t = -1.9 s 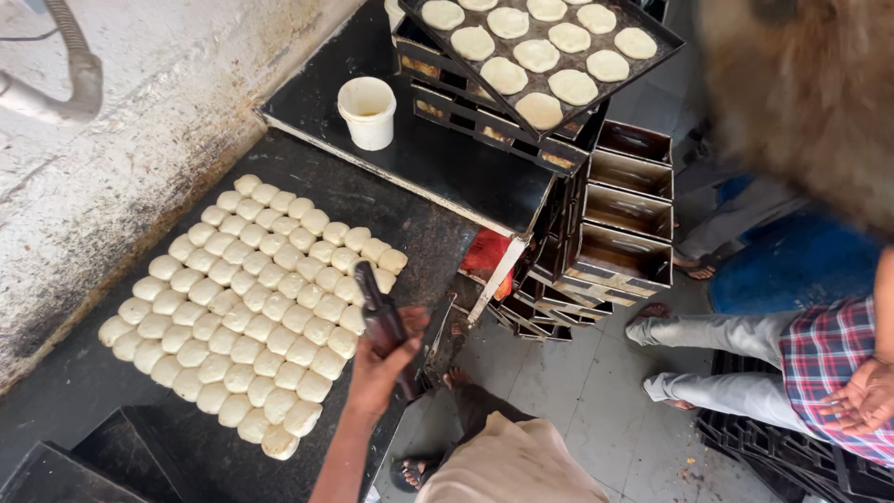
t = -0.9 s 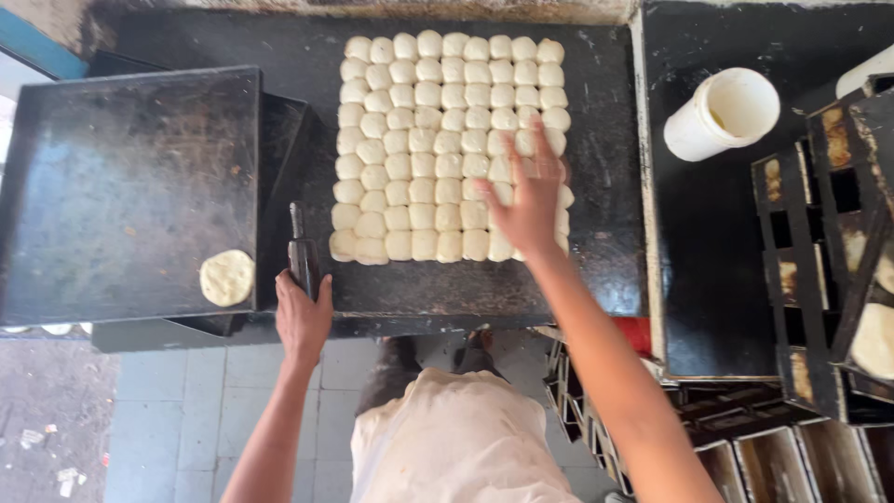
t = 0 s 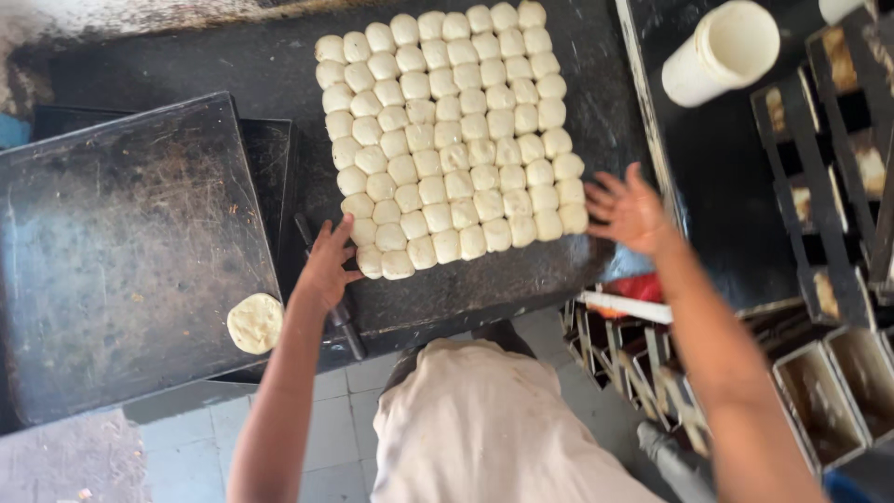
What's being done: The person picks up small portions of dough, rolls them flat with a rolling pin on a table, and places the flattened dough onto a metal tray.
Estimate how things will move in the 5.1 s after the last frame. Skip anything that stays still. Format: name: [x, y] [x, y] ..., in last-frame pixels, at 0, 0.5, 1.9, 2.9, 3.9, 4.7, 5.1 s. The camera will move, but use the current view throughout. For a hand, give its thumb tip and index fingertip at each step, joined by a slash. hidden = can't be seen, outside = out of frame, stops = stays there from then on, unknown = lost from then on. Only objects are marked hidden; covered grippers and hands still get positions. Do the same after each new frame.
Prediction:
dark wooden rolling pin: [332, 291] [332, 291] [344, 277] [342, 272] [388, 264] [321, 319] [325, 301]
batch of dough balls: [450, 142] [446, 169] [430, 94] stops
small dough portion: hidden [517, 185] [434, 250] [417, 259] [416, 266] [411, 255] [248, 318]
left hand: [348, 220]/[329, 227] [374, 209]/[409, 211] [354, 297]/[330, 263] [358, 290]/[331, 257] [391, 284]/[362, 266] [344, 304]/[323, 312] [345, 320]/[316, 306]
right hand: [639, 163]/[600, 176] [486, 175]/[443, 182] [439, 277]/[437, 245] [418, 271]/[405, 235] [397, 223]/[405, 219] [396, 264]/[393, 236] [238, 329]/[226, 325]

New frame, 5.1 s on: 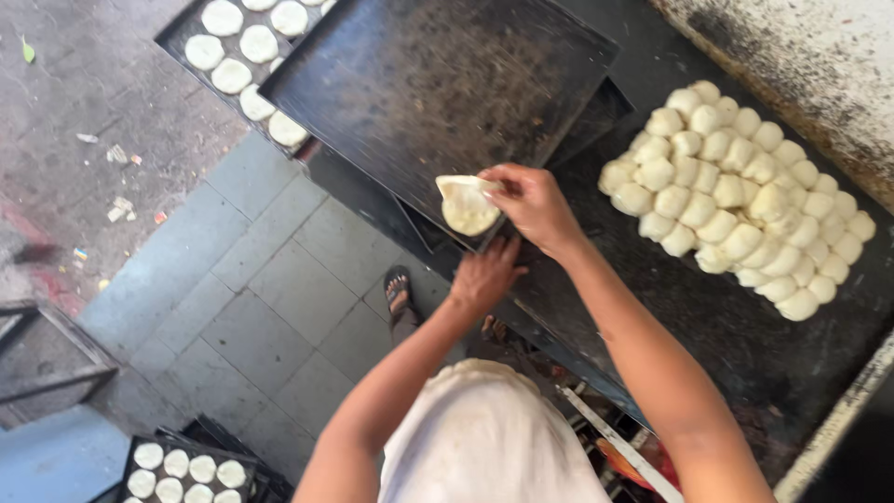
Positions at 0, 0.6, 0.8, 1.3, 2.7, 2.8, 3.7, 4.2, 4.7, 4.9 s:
dark wooden rolling pin: [540, 245] [554, 235] [529, 254] [549, 238] [559, 264] [543, 239] [551, 248] [563, 235] stops
small dough portion: [467, 193] [432, 159] stops
small dough portion: hidden hidden [636, 183] [618, 281] [587, 288] [580, 287] [387, 114] stops
small dough portion: hidden hidden hidden hidden hidden hidden hidden [686, 238] [614, 246] [598, 276]
left hand: [519, 268]/[510, 237] [513, 263]/[521, 230] [509, 275]/[519, 238] [534, 261]/[526, 226] [551, 283]/[540, 255] [537, 266]/[517, 246] [534, 269]/[527, 249] [548, 253]/[537, 227] [553, 248]/[540, 221] [549, 256]/[539, 225]
right hand: [486, 200]/[480, 188] [532, 189]/[540, 170] [636, 190]/[643, 170] [638, 287]/[655, 255] [617, 288]/[633, 274] [596, 289]/[603, 279] [492, 176]/[488, 159] [700, 253]/[713, 234] [639, 257]/[635, 242] [604, 303]/[638, 259]

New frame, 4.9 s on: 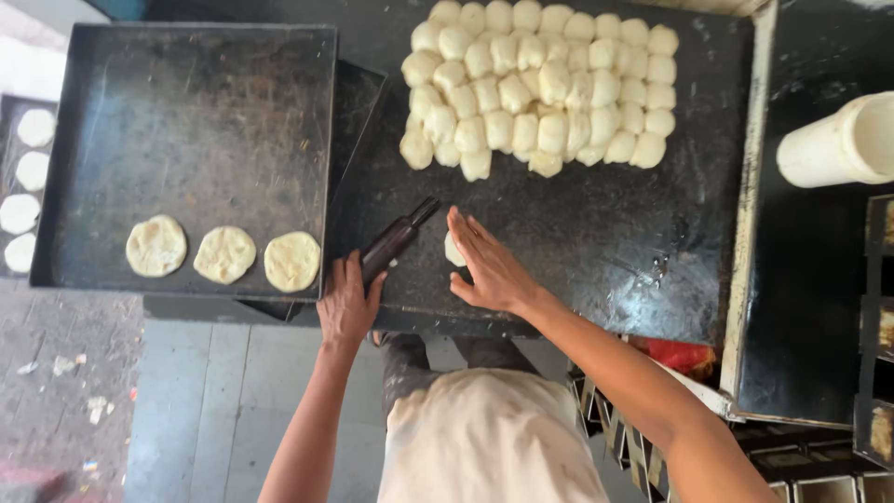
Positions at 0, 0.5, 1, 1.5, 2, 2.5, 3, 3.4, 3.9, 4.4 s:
dark wooden rolling pin: [387, 249] [446, 237] [370, 235] [413, 246] [380, 257] [385, 224] [387, 232] [388, 238] [438, 223] [379, 223]
small dough portion: [458, 247] [465, 242] [451, 236] [105, 232] [99, 239] stops
small dough portion: hidden hidden hidden hidden hidden [469, 224] [465, 235] [452, 239] [451, 219] [447, 226]
left hand: [383, 272]/[355, 251] [451, 245]/[420, 222] [380, 266]/[354, 255] [395, 280]/[388, 257] [373, 280]/[364, 256] [381, 256]/[355, 236] [383, 254]/[355, 235] [386, 262]/[357, 240] [442, 232]/[416, 207] [386, 253]/[359, 245]
right hand: [453, 282]/[454, 226] [484, 180]/[482, 172] [452, 230]/[461, 216] [105, 253]/[100, 250] [308, 204]/[308, 200] [484, 245]/[486, 221] [471, 242]/[464, 206] [449, 259]/[449, 211] [471, 158]/[467, 152] [456, 225]/[465, 208]

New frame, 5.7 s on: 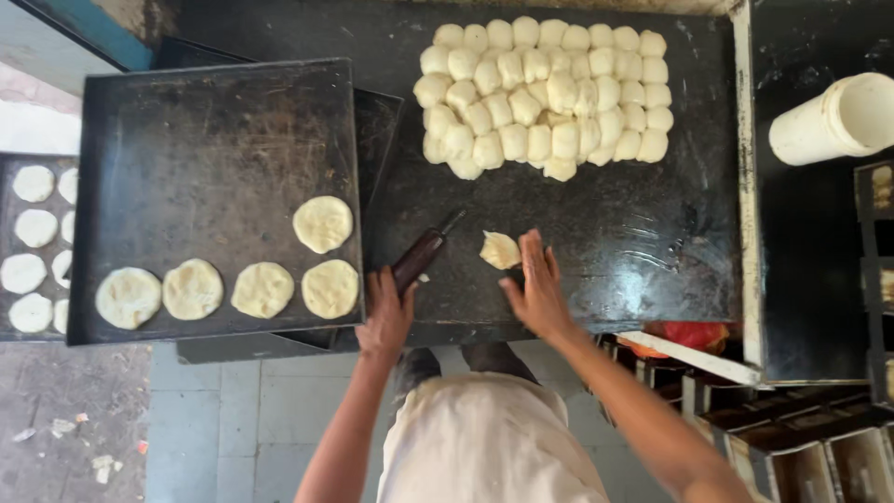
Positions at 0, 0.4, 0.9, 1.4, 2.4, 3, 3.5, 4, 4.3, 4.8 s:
dark wooden rolling pin: [415, 260] [410, 255] [467, 253] [406, 245] [427, 269] [420, 234] [423, 257] [477, 238] [435, 259] [403, 266]
small dough portion: [500, 250] [475, 254] [474, 249] [469, 236] [254, 212] stops
small dough portion: hidden hidden hidden hidden [516, 178] [502, 212] [498, 272] [483, 267] [486, 255] [190, 200]
left hand: [410, 283]/[384, 269] [408, 272]/[380, 256] [464, 265]/[437, 242] [410, 272]/[391, 251] [412, 296]/[392, 272] [420, 265]/[392, 248] [432, 264]/[397, 246] [484, 253]/[451, 229] [438, 280]/[414, 260] [409, 275]/[385, 247]
right hand: [503, 275]/[515, 234] [484, 269]/[474, 227] [501, 208]/[496, 195] [483, 231]/[493, 212] [459, 204]/[475, 190] [513, 230]/[498, 202] [465, 309]/[479, 245] [502, 202]/[497, 195] [503, 236]/[520, 216] [189, 226]/[188, 212]

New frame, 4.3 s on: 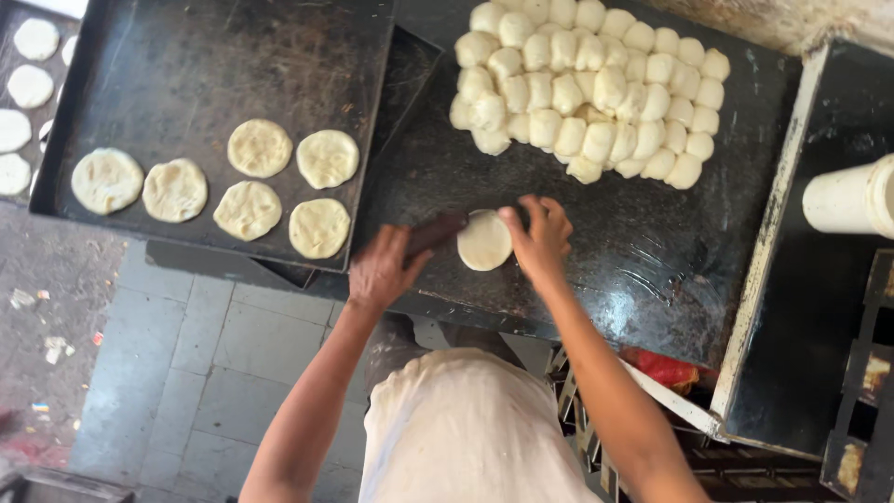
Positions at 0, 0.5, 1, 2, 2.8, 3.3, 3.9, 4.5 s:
dark wooden rolling pin: [429, 235] [396, 234] [430, 227] [408, 203] [465, 197] [392, 195] [447, 207] [410, 214]
small dough portion: [483, 240] [190, 117] [183, 108] stops
small dough portion: hidden hidden hidden [492, 184] [469, 222] [467, 219] [106, 91] [106, 91]
left hand: [428, 256]/[408, 231] [401, 244]/[383, 210] [391, 242]/[406, 227] [402, 227]/[377, 205] [462, 202]/[433, 174] [390, 217]/[365, 197] [424, 256]/[419, 227] [403, 235]/[382, 207]
right hand: [503, 228]/[524, 211] [182, 146]/[184, 131] [293, 167]/[289, 147] [497, 188]/[489, 174] [500, 148]/[501, 148] [449, 219]/[454, 208] [30, 74]/[30, 70] [567, 137]/[566, 100]

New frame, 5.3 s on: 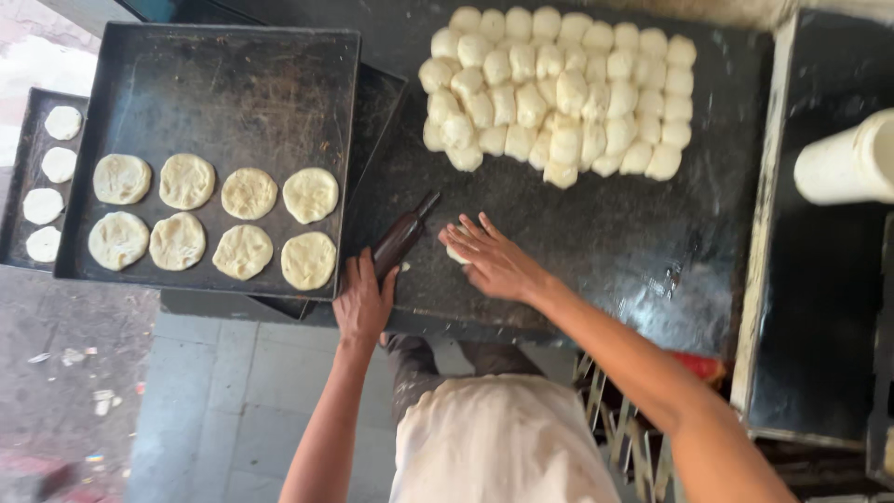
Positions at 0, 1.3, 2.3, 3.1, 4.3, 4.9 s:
dark wooden rolling pin: [395, 243] [373, 239] [395, 238] [391, 225] [460, 255] [398, 242]
small dough portion: [460, 249] [411, 237] [304, 122] stops
small dough portion: hidden hidden [466, 133] [479, 196] [476, 221] [250, 138]
left hand: [395, 263]/[367, 243] [386, 252]/[359, 246] [392, 257]/[367, 240] [393, 250]/[362, 240] [461, 269]/[443, 235] [401, 258]/[378, 237]
right hand: [468, 264]/[445, 230] [393, 222]/[390, 220] [473, 150]/[465, 135] [487, 213]/[483, 195] [510, 194]/[516, 174] [275, 149]/[271, 139]

